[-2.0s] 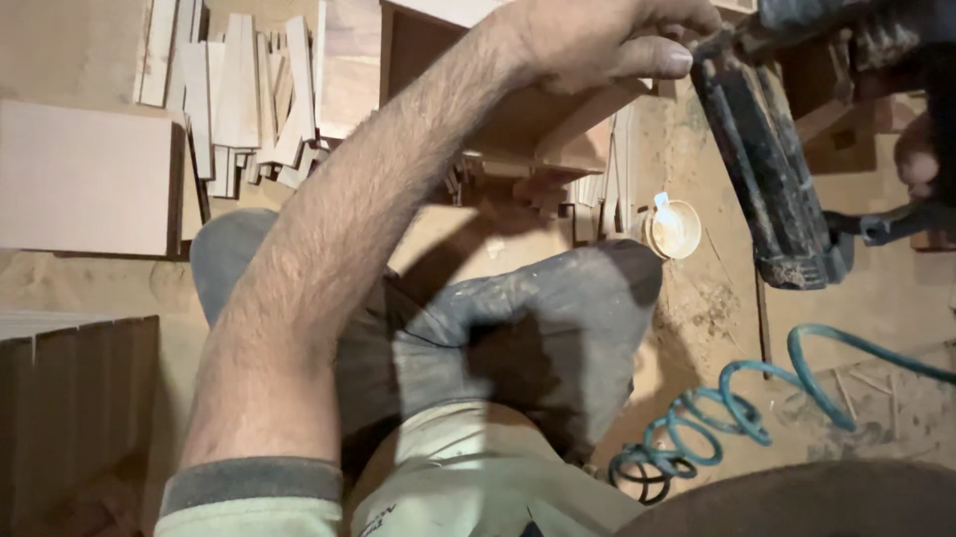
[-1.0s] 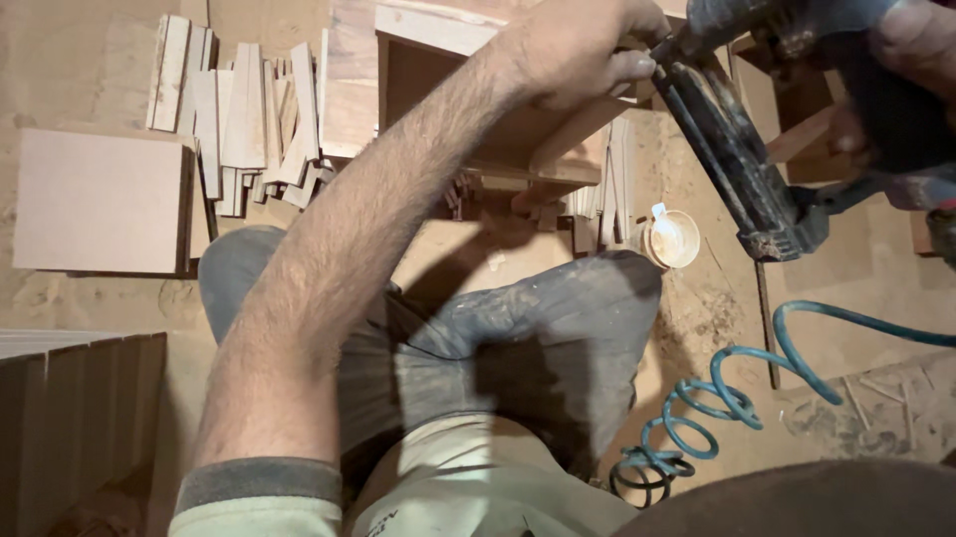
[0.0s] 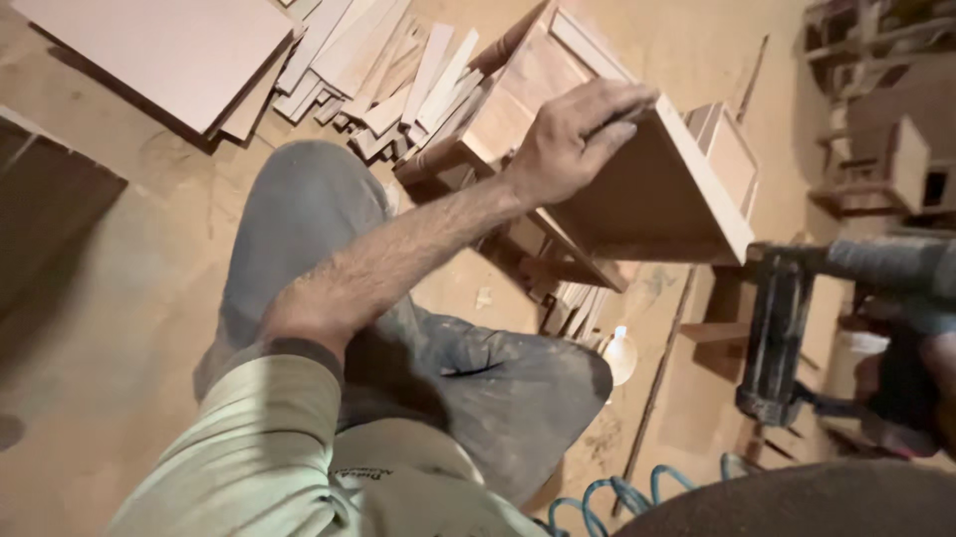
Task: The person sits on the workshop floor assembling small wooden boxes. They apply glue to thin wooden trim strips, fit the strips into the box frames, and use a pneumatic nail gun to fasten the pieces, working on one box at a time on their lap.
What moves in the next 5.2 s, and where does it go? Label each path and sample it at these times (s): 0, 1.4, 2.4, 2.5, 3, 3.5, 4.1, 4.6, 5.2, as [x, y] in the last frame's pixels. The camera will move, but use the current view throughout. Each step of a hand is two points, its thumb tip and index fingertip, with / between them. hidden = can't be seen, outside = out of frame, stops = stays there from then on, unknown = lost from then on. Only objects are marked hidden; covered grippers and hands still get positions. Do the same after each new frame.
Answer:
shallow square wooden box: [635, 186] [625, 184] [625, 184] [626, 184] [628, 184] [634, 188] [570, 182] [571, 165] [589, 166]
pneumatic nail gun: [851, 306] [830, 150] [791, 123] [806, 132] [808, 137] [638, 406] [505, 449] [482, 417] [482, 417]
left hand: [627, 128]/[648, 93] [681, 139]/[648, 70] [685, 142]/[651, 66] [682, 146]/[650, 70] [685, 144]/[642, 68] [584, 131]/[583, 98] [474, 164]/[483, 143] [470, 137]/[494, 100] [603, 45]/[585, 24]
right hand: [912, 342]/[887, 320] [954, 170]/[909, 164] [913, 155]/[847, 135] [918, 159]/[847, 151] [888, 145]/[852, 118] [668, 426]/[654, 401] [555, 405]/[559, 391] [607, 230]/[637, 200] [653, 224]/[660, 197]

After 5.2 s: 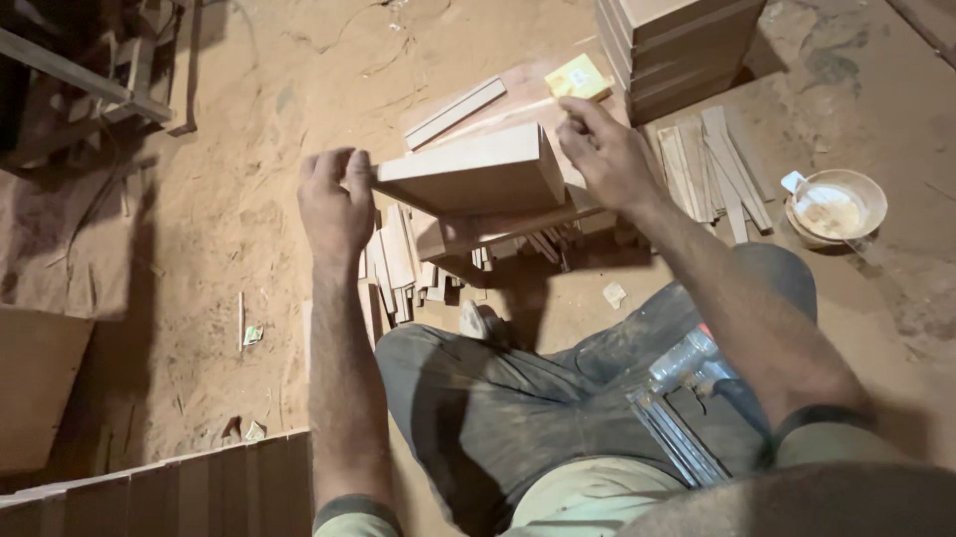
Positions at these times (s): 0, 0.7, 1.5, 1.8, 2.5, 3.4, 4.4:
shallow square wooden box: [475, 172] [468, 171] [466, 161] [465, 161] [465, 162] [467, 158] [500, 144]
pneumatic nail gun: [690, 400] [690, 400] [690, 400] [690, 400] [690, 400] [690, 400] [744, 398]
left hand: [364, 150]/[356, 152] [538, 156]/[531, 108] [539, 151]/[538, 98] [542, 151]/[532, 103] [531, 151]/[525, 103] [536, 146]/[532, 95] [591, 112]/[570, 70]
right hand: [558, 133]/[558, 102] [555, 165]/[543, 116] [562, 167]/[550, 112] [567, 167]/[546, 115] [560, 165]/[547, 119] [568, 161]/[546, 95] [766, 403]/[750, 372]

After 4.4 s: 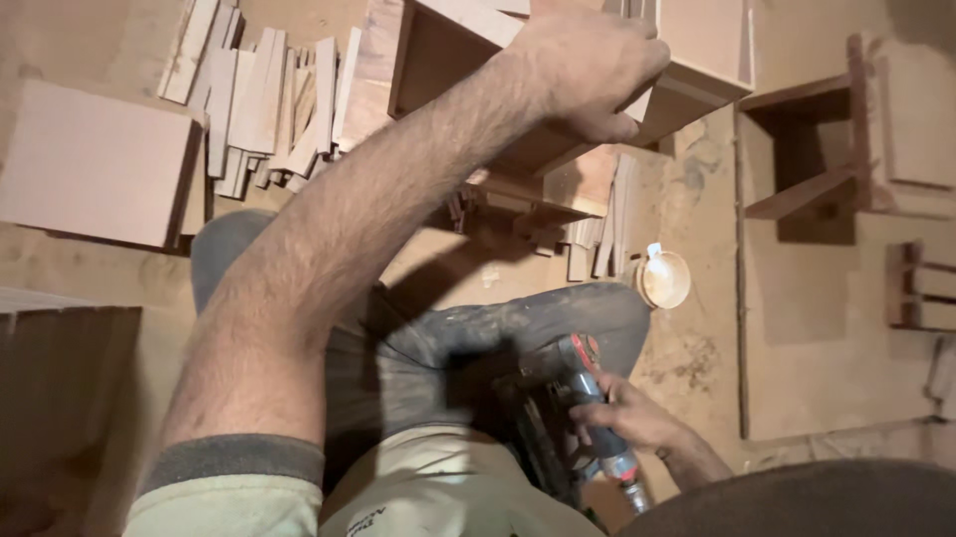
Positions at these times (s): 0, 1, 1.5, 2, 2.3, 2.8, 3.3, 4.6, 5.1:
shallow square wooden box: [515, 87] [514, 97] [514, 98] [515, 97] [515, 78] [505, 76] [493, 81] [481, 93] [476, 96]
pneumatic nail gun: [571, 406] [798, 117] [792, 133] [795, 127] [811, 85] [811, 105] [817, 99] outside outside
left hand: [626, 127]/[631, 72] [675, 78]/[672, 59] [669, 97]/[676, 75] [672, 98]/[677, 76] [606, 22]/outside [463, 44]/outside [475, 45]/outside [520, 18]/outside [516, 9]/outside
right hand: [581, 413]/[571, 382] [819, 75]/[794, 98] [843, 92]/[832, 137] [841, 104]/[829, 128] [846, 95]/[841, 57] [885, 104]/[868, 75] [907, 92]/[892, 68] outside outside

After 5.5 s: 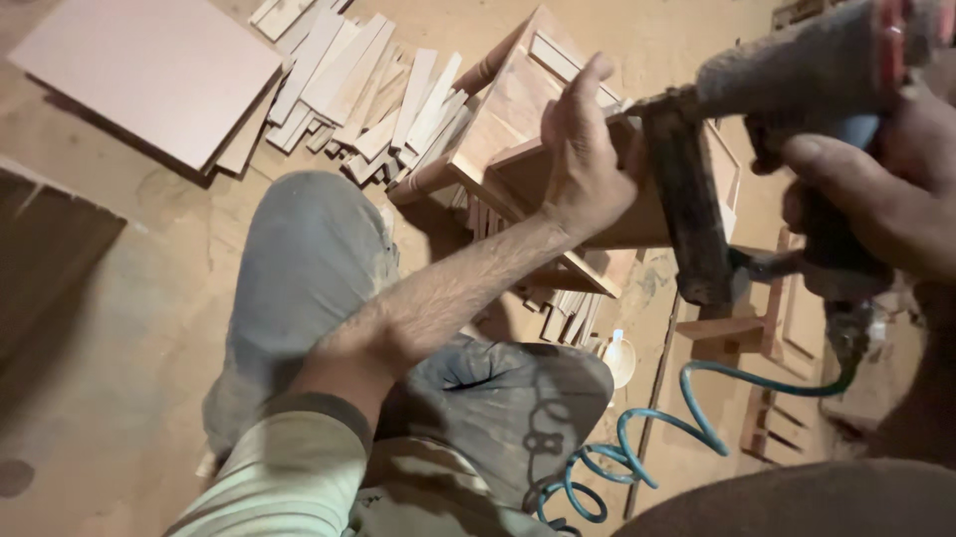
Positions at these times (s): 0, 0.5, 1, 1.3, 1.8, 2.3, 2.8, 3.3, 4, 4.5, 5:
shallow square wooden box: [605, 186] [587, 255] [502, 265] [523, 286] [525, 418] [606, 358] [645, 327] [638, 310] [721, 186] [698, 201] [686, 210]
pneumatic nail gun: [777, 149] [696, 446] [546, 499] [563, 465] stops
left hand: [643, 134]/[590, 61] [549, 248]/[547, 213] [410, 254]/[423, 225] [441, 287]/[450, 257] [522, 347]/[540, 311] [587, 336]/[604, 276] [610, 315]/[621, 256] [616, 277]/[617, 238] [585, 222]/[578, 206] [582, 228]/[579, 209] [579, 227]/[579, 211]
right hand: [801, 146]/[780, 108] [714, 459]/[717, 437] [536, 451]/[554, 448] [572, 419]/[576, 412] [589, 437]/[565, 393] [601, 395]/[613, 385] [574, 391]/[598, 381] [622, 377]/[617, 354] [732, 203]/[720, 199] [704, 225]/[690, 240] [706, 250]/[704, 253]

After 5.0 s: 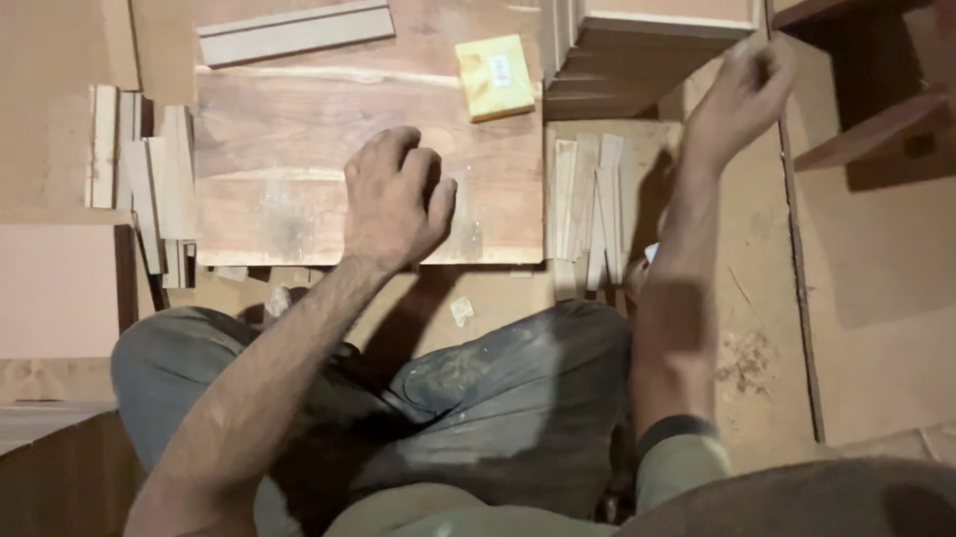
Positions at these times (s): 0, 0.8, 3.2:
shallow square wooden box: [668, 9] outside [667, 25]
left hand: [446, 185]/[431, 167] [453, 182]/[436, 158] [581, 41]/[571, 44]
right hand: [735, 48]/[739, 53] outside [735, 26]/[721, 20]

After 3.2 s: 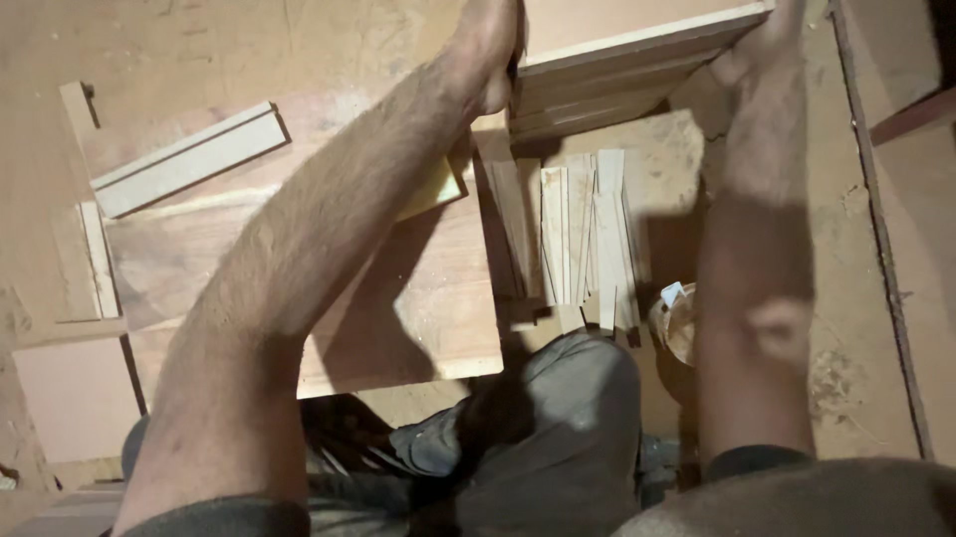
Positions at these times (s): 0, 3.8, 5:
shallow square wooden box: [642, 22] outside outside
left hand: [538, 61]/[528, 64] [241, 298]/[256, 302] unknown
right hand: outside [421, 409]/[410, 422] [340, 281]/[368, 269]

